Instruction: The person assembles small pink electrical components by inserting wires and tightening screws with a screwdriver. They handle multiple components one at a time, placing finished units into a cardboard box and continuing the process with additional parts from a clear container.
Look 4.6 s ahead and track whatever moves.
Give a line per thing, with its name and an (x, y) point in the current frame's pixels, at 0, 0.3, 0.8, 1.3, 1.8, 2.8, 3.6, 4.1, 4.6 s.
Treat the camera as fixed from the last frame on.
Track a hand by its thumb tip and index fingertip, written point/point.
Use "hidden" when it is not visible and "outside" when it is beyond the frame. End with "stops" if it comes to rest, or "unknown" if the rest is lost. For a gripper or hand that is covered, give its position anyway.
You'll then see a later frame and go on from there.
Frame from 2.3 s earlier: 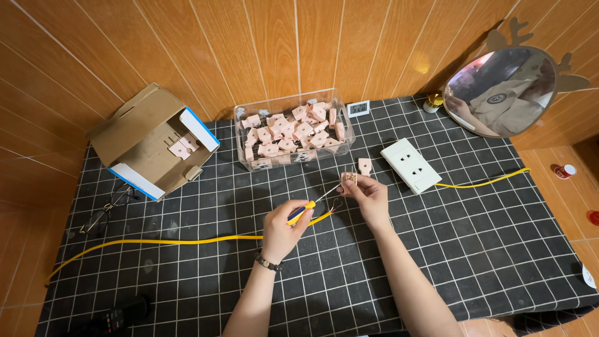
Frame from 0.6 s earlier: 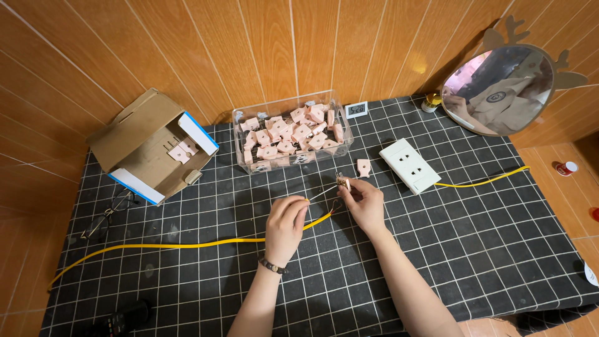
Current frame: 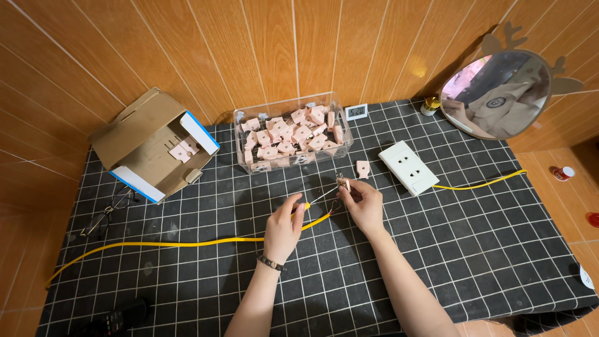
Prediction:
yellow and blue screwdriver: (306, 206) (304, 205) (305, 205) (304, 205) (302, 200) (282, 200) stops
pink plug body with metal prongs: (343, 184) (343, 185) (342, 184) (343, 184) (355, 177) stops
pink plug cover: (363, 168) (363, 168) (363, 168) (363, 168) (362, 167) (349, 189) (353, 194) stops
left hand: (303, 207)/(301, 196) (299, 204)/(300, 201) (303, 206)/(302, 202) (303, 202)/(302, 197) (299, 203)/(301, 199) (284, 202)/(284, 197) (288, 205)/(286, 197) (287, 205)/(286, 196) (292, 200)/(291, 191)
right hand: (340, 188)/(343, 180) (338, 187)/(339, 180) (337, 186)/(338, 178) (338, 188)/(340, 179) (351, 179)/(353, 175) (354, 179)/(352, 178) stops

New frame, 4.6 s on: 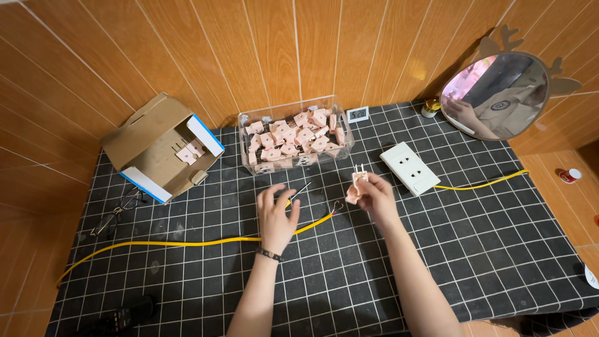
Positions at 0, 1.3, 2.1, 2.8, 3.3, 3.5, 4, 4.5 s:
pink plug body with metal prongs: (359, 178) (328, 200) (326, 199) (357, 179) (356, 180) (354, 180) (341, 185) (323, 198)
pink plug cover: (352, 195) (319, 204) (325, 198) (357, 179) (356, 179) (354, 179) (341, 185) (322, 198)
left hand: (295, 200)/(294, 192) (324, 215)/(314, 194) (325, 215)/(317, 195) (313, 219)/(324, 200) (318, 210)/(321, 198) (320, 211)/(322, 201) (317, 208)/(317, 207) (320, 207)/(316, 206)
right hand: (360, 179)/(353, 180) (331, 195)/(322, 196) (320, 204)/(319, 193) (354, 181)/(351, 177) (353, 181)/(350, 178) (351, 181)/(349, 178) (338, 189)/(336, 181) (321, 210)/(322, 192)

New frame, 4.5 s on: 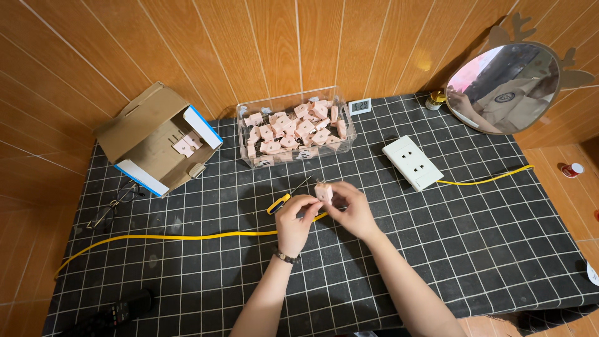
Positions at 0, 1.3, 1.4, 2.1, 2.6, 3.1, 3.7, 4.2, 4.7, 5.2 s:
pink plug body with metal prongs: (324, 192) (319, 197) (317, 197) (316, 198) (297, 192) (304, 194) (306, 195) (312, 198) (322, 206) (324, 209)
pink plug cover: (323, 192) (318, 197) (316, 197) (315, 198) (297, 192) (304, 194) (306, 195) (312, 198) (322, 206) (324, 209)
left hand: (321, 201)/(317, 201) (320, 201)/(316, 201) (321, 200)/(309, 195) (318, 199)/(313, 188) (294, 189)/(292, 181) (303, 191)/(299, 183) (306, 192)/(302, 185) (313, 196)/(310, 187) (321, 202)/(324, 195) (321, 205)/(326, 199)
right hand: (321, 204)/(323, 186) (316, 209)/(318, 192) (316, 209)/(317, 192) (317, 210)/(317, 187) (358, 195)/(355, 186) (354, 194)/(353, 189) (353, 193)/(353, 188) (352, 189)/(353, 186) (332, 201)/(328, 202) (326, 205)/(320, 206)

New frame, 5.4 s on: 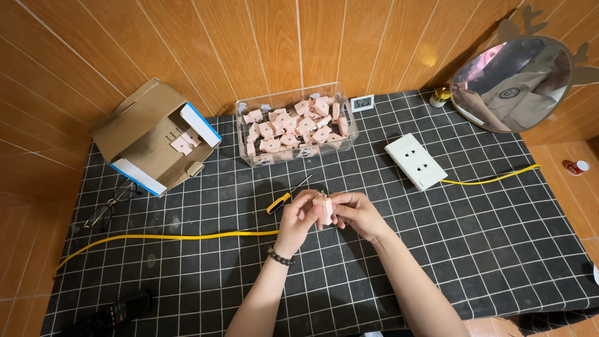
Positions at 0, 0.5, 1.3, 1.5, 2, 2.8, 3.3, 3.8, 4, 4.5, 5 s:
yellow and blue screwdriver: (285, 198) (285, 198) (297, 192) (303, 193) (306, 196) (308, 200) (313, 203) (315, 202) (316, 202) stops
pink plug body with metal prongs: (324, 210) (319, 200) (358, 170) (359, 170) (359, 169) (361, 167) (359, 167) (355, 170) (354, 170) (354, 171) (349, 174)
pink plug cover: (324, 210) (319, 200) (358, 170) (359, 170) (359, 169) (361, 167) (359, 167) (355, 170) (354, 170) (353, 171) (348, 174)
left hand: (321, 205)/(326, 200) (319, 199)/(317, 192) (287, 193)/(290, 183) (303, 196)/(298, 184) (306, 199)/(304, 192) (307, 199)/(306, 192) (315, 205)/(309, 197) (317, 205)/(311, 199) (317, 206)/(311, 199) (315, 204)/(309, 198) (315, 200)/(312, 194)
right hand: (328, 205)/(321, 206) (318, 214)/(318, 203) (358, 177)/(354, 172) (358, 176)/(355, 172) (360, 175)/(358, 171) (361, 173)/(359, 170) (359, 174)/(358, 169) (354, 178)/(355, 171) (353, 179)/(354, 172) (351, 179)/(353, 171) (344, 182)/(353, 173)

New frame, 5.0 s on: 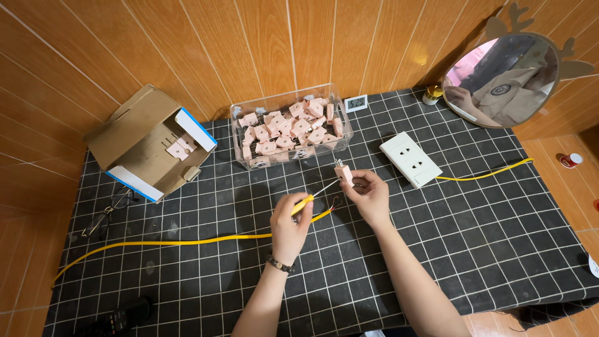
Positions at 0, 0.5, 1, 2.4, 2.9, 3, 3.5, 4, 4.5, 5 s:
right hand: (339, 183)/(348, 174) (342, 184)/(350, 175) (342, 186)/(349, 177) (342, 182)/(350, 172) (351, 176)/(349, 168) (351, 177)/(348, 169) (347, 180)/(348, 174) (343, 183)/(348, 175) stops

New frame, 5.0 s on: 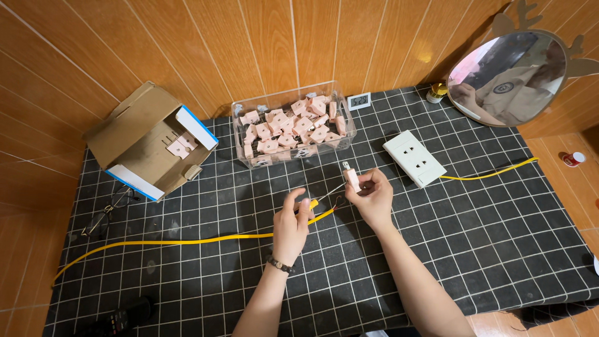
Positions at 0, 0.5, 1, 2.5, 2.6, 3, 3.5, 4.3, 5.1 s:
pink plug body with metal prongs: (352, 180) (350, 180) (346, 182) (349, 181) (350, 180) (349, 176) (351, 169) (294, 191) hidden
pink plug cover: (351, 180) (349, 180) (346, 182) (348, 181) (349, 180) (349, 176) (351, 169) (294, 191) hidden
left hand: (306, 201)/(303, 191) (310, 203)/(310, 191) (290, 197)/(291, 188) (308, 204)/(308, 196) (312, 207)/(316, 204) (304, 201)/(305, 197) (312, 204)/(307, 195) (291, 197)/(290, 191) (160, 155)/(156, 153)
right hand: (346, 186)/(358, 181) (345, 186)/(357, 181) (342, 189)/(353, 183) (345, 188)/(354, 181) (346, 187)/(355, 182) (346, 183)/(351, 175) (350, 177)/(351, 167) (321, 208)/(320, 187) (330, 200)/(325, 197)

